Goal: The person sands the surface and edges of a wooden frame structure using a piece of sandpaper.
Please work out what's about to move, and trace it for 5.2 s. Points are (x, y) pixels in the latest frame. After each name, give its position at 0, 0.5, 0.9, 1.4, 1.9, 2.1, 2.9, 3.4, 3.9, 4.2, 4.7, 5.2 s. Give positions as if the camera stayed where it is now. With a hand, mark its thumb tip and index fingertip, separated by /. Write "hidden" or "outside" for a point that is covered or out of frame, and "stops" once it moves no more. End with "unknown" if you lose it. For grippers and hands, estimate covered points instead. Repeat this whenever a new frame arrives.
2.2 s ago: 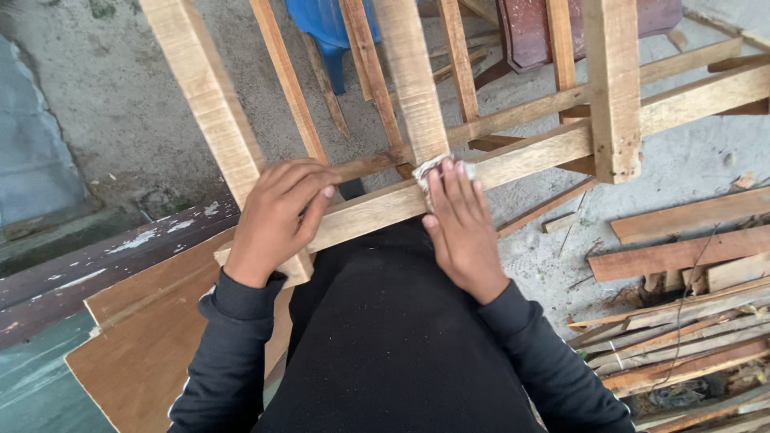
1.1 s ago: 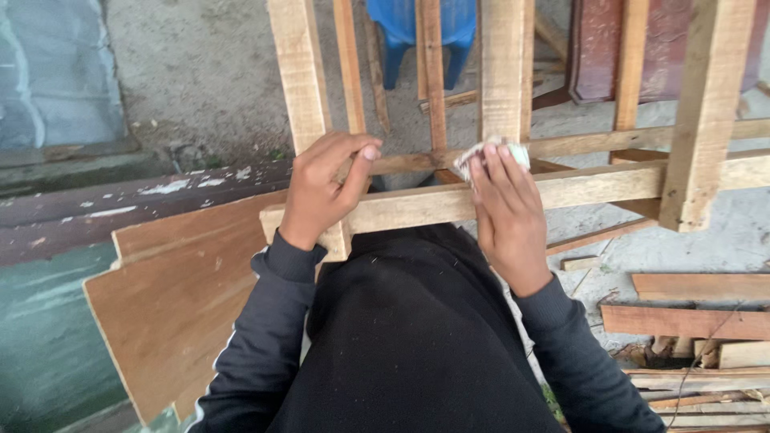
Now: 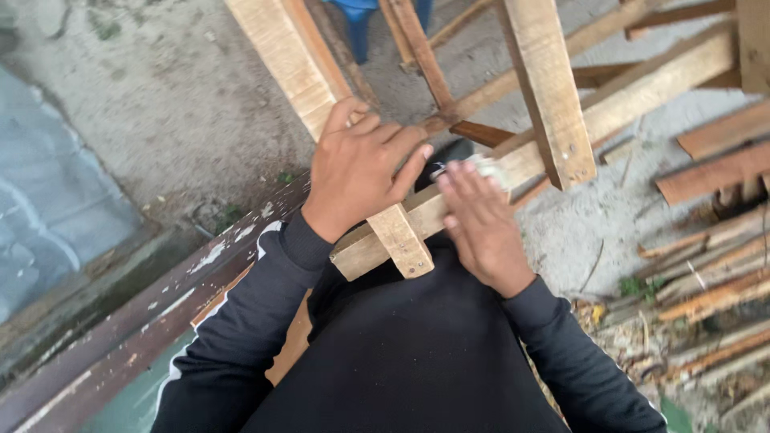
folded piece of sandpaper: (478, 172) (498, 176) (462, 205) (487, 167) (393, 203) (386, 163) hidden hidden hidden hidden hidden hidden
left hand: (425, 146)/(413, 140) (428, 138)/(419, 141) (425, 143)/(415, 148) (394, 139)/(356, 132) (382, 137)/(364, 130) (341, 82)/(333, 68) outside outside outside outside outside outside
right hand: (454, 210)/(450, 172) (451, 227)/(457, 181) (440, 246)/(425, 220) (458, 186)/(451, 179) (372, 199)/(406, 172) (382, 173)/(407, 141) (362, 95)/(344, 134) (321, 22)/(313, 105) outside outside outside outside

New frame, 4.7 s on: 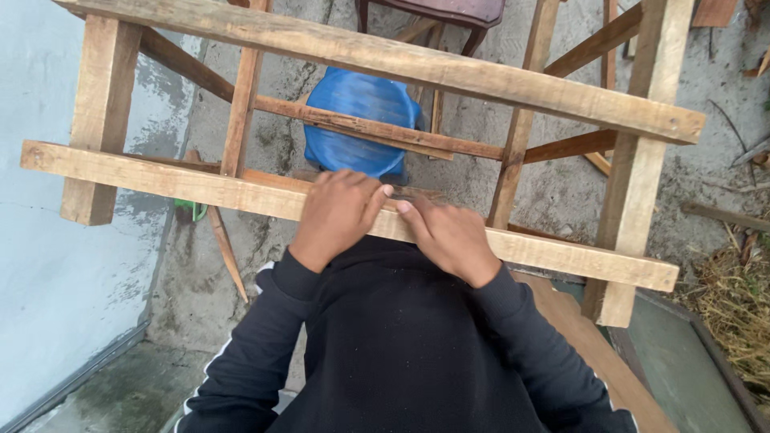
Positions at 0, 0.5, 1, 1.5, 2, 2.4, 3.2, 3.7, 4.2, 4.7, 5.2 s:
folded piece of sandpaper: hidden hidden hidden (430, 204) (372, 195) (303, 184) (221, 167) (192, 160) (153, 149) (107, 143) (98, 132)
left hand: (387, 189)/(373, 199) (327, 173)/(328, 180) (306, 167)/(291, 184) (302, 159)/(293, 174) (307, 160)/(293, 176) (274, 162)/(273, 164) (171, 161)/(183, 165) (124, 138)/(135, 143) (28, 113)/(42, 117) (40, 122)/(52, 129) (63, 138)/(79, 139)
right hand: (404, 205)/(417, 212) (352, 176)/(372, 207) (339, 173)/(370, 218) (430, 220)/(432, 186) (373, 200)/(377, 209) (303, 193)/(307, 184) (209, 167)/(229, 174) (184, 166)/(205, 177) (142, 161)/(163, 160) (91, 148)/(119, 154) (73, 155)/(94, 136)

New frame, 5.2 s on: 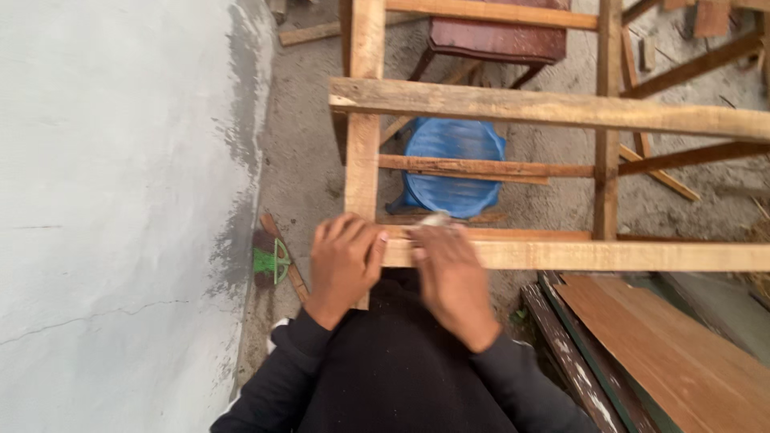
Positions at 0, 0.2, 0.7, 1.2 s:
folded piece of sandpaper: (432, 224) (430, 226) (483, 229) (483, 247)
left hand: (384, 233)/(379, 231) (394, 238)/(393, 230) (440, 236)/(439, 227) (438, 236)/(437, 232)
right hand: (418, 248)/(418, 228) (424, 261)/(422, 231) (458, 273)/(466, 240) (496, 277)/(493, 266)

